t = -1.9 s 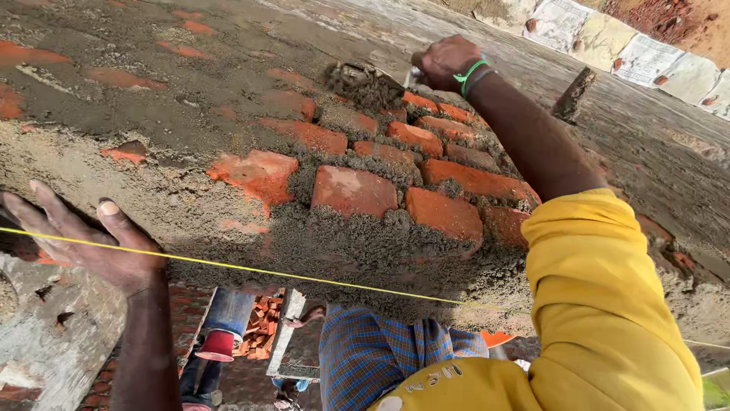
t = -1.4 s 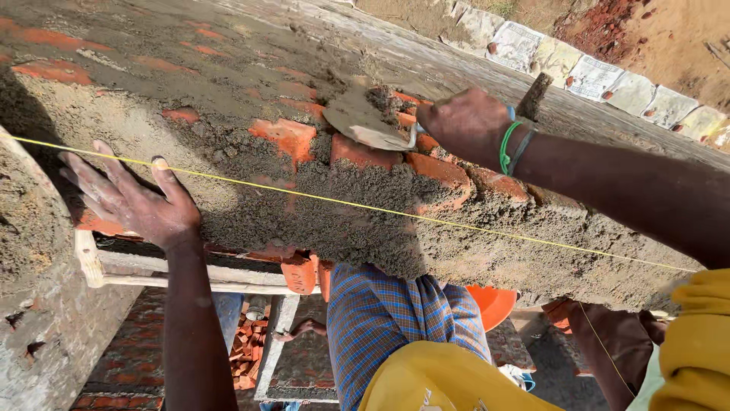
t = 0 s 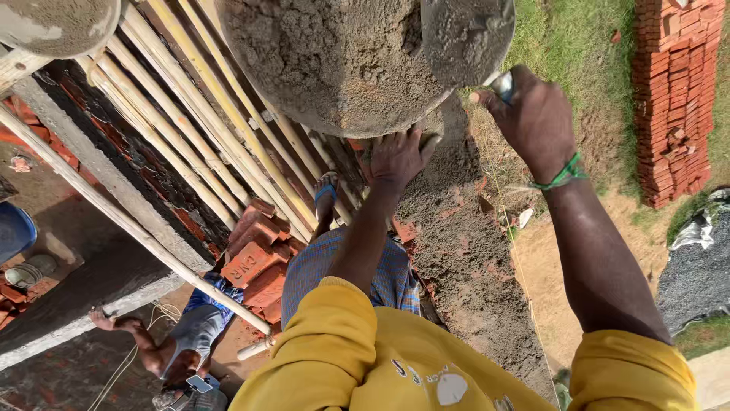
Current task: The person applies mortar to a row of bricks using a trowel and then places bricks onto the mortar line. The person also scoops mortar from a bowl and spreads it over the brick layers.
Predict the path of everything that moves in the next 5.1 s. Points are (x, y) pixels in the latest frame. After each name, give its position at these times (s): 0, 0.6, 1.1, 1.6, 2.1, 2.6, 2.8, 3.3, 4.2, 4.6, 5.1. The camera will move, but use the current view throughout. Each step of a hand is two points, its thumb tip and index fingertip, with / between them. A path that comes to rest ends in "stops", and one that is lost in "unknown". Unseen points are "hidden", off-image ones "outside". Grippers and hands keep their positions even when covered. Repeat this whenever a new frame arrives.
steel trowel with blue handle: (470, 40) (364, 25) (508, 133) (464, 166) (462, 172) (458, 165) (453, 161) (464, 202) (464, 196) (480, 198) (433, 173)
left hand: (432, 142)/(418, 123) (429, 147)/(409, 133) (411, 136)/(400, 105) (420, 131)/(411, 99) (417, 130)/(410, 98) (421, 134)/(408, 98) (416, 133)/(404, 98) (421, 132)/(407, 97) stops
right hand: (481, 99)/(506, 89) (374, 90)/(387, 82) (509, 177)/(515, 172) (481, 196)/(487, 197) (481, 194)/(484, 196) (474, 188)/(476, 188) (467, 179)/(470, 174) (500, 215)/(507, 217) (504, 214)/(507, 207) (509, 222)/(519, 217) (511, 118)/(526, 114)

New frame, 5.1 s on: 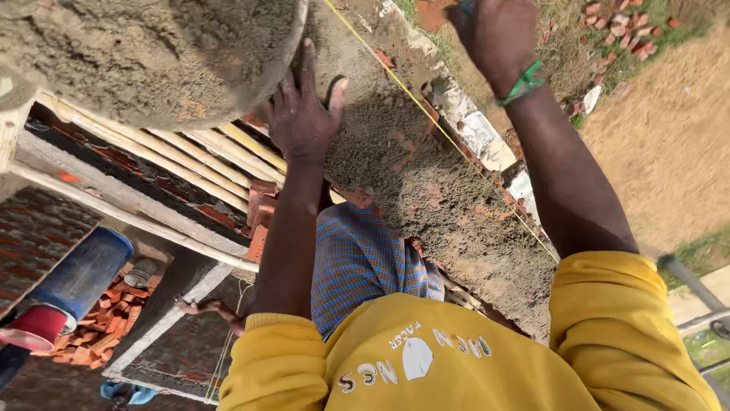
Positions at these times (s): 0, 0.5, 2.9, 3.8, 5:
steel trowel with blue handle: (363, 130) (223, 128) (438, 84) (535, 76) (463, 183)
left hand: (344, 84)/(306, 47) (365, 87)/(342, 61) (335, 83)/(302, 52) (341, 76)/(307, 36) (346, 82)/(321, 44)
right hand: (448, 18)/(467, 4) (254, 201)/(278, 203) (461, 86)/(472, 76) (528, 100)/(562, 82) (465, 232)/(478, 228)

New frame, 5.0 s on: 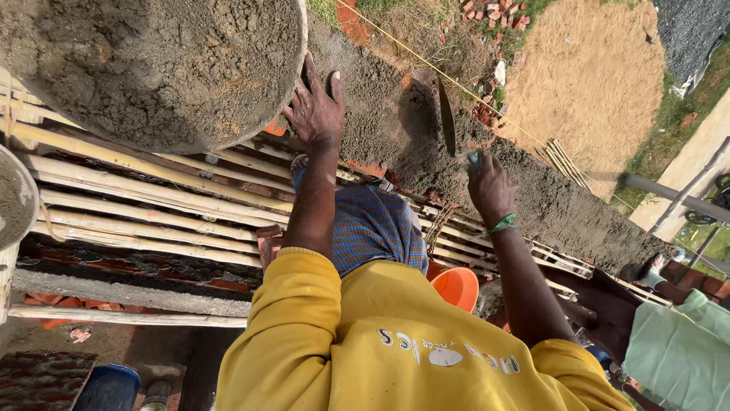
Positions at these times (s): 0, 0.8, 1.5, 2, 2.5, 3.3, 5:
steel trowel with blue handle: (449, 126) (427, 79) outside (216, 12) (196, 24) (485, 86) outside
left hand: (333, 79)/(303, 59) (337, 79)/(306, 58) (344, 78)/(328, 70) (343, 85)/(324, 74) (324, 94)/(303, 84) (303, 88)/(273, 72) (317, 78)/(285, 59)
right hand: (468, 162)/(476, 156) (454, 75)/(454, 75) (350, 26)/(373, 11) (255, 50)/(271, 34) (263, 92)/(268, 69) (506, 105)/(509, 99) (461, 30)/(472, 12)

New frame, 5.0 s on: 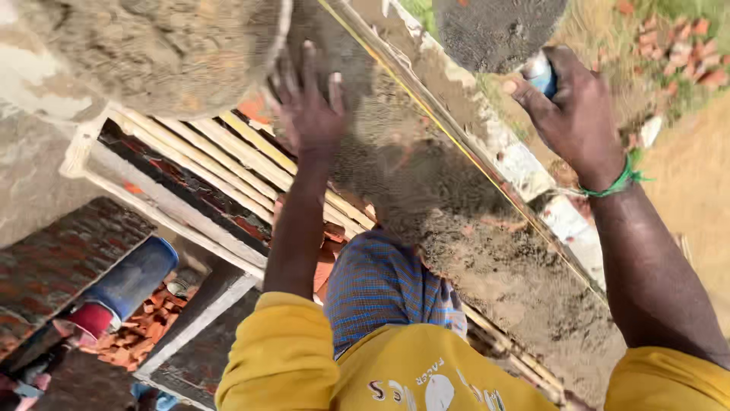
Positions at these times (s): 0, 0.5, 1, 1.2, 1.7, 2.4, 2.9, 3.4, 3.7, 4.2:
steel trowel with blue handle: (502, 32) (335, 8) outside (186, 14) outside (543, 142) (543, 165) (476, 146) (488, 162) (543, 130)
left hand: (332, 79)/(300, 47) (351, 85)/(326, 53) (354, 83)/(329, 50) (351, 85)/(328, 61) (353, 100)/(324, 80) (369, 114)/(345, 81) (398, 139)/(370, 105) (412, 139)/(379, 106) (404, 139)/(376, 105) (409, 134)/(379, 98)
right hand: (506, 84)/(536, 64) outside (233, 2)/outside (236, 51)/(280, 33) (175, 64)/(202, 47) (563, 201)/(579, 201) (563, 196)/(574, 195) (501, 160)/(505, 161) (517, 178)/(523, 181) (559, 171)/(576, 163)

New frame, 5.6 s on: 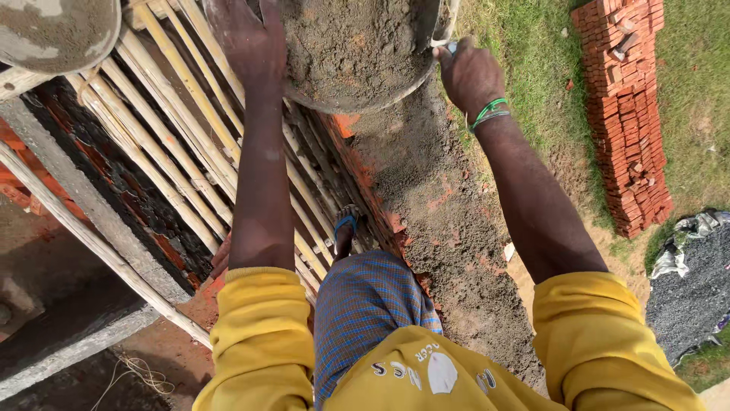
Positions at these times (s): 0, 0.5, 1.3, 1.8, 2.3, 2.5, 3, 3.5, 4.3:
steel trowel with blue handle: (443, 23) (366, 32) (522, 173) (492, 233) (481, 215) (468, 207) (440, 208) (455, 247) (453, 210)
left hand: (273, 4)/outside (310, 2)/outside (432, 181)/(416, 156) (429, 180)/(417, 150) (434, 181)/(424, 152) (428, 181)/(416, 153) (432, 182)/(413, 154) (434, 182)/(421, 152) (435, 179)/(424, 150)
right hand: (438, 56)/(465, 62) (368, 77)/(383, 75) (527, 237)/(525, 225) (499, 256)/(504, 260) (494, 243)/(494, 242) (480, 231)/(485, 239) (456, 225)/(459, 227) (492, 270)/(491, 264) (469, 230)/(474, 229)

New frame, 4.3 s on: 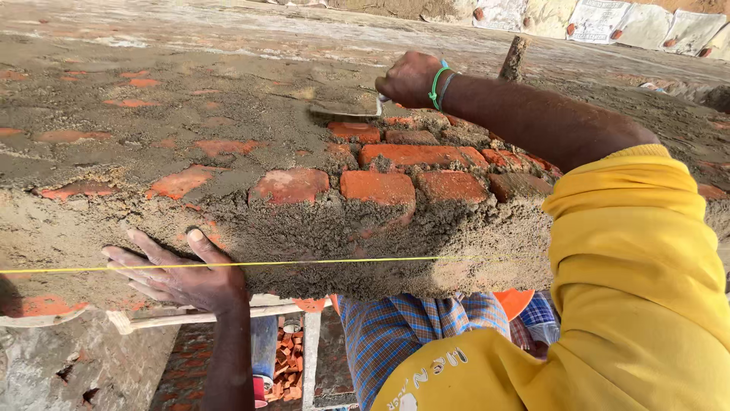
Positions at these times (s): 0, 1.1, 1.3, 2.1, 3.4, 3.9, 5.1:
steel trowel with blue handle: (346, 103) (430, 178) (419, 266) (319, 319) outside outside outside
left hand: (188, 231)/(127, 230) (193, 212)/(128, 213) (211, 209)/(154, 186) (205, 322)/(161, 298) outside outside outside
right hand: (393, 98)/(398, 87) (447, 263)/(483, 222) (413, 331)/(452, 289) (366, 340)/(380, 308) (111, 298)/(80, 264) outside outside

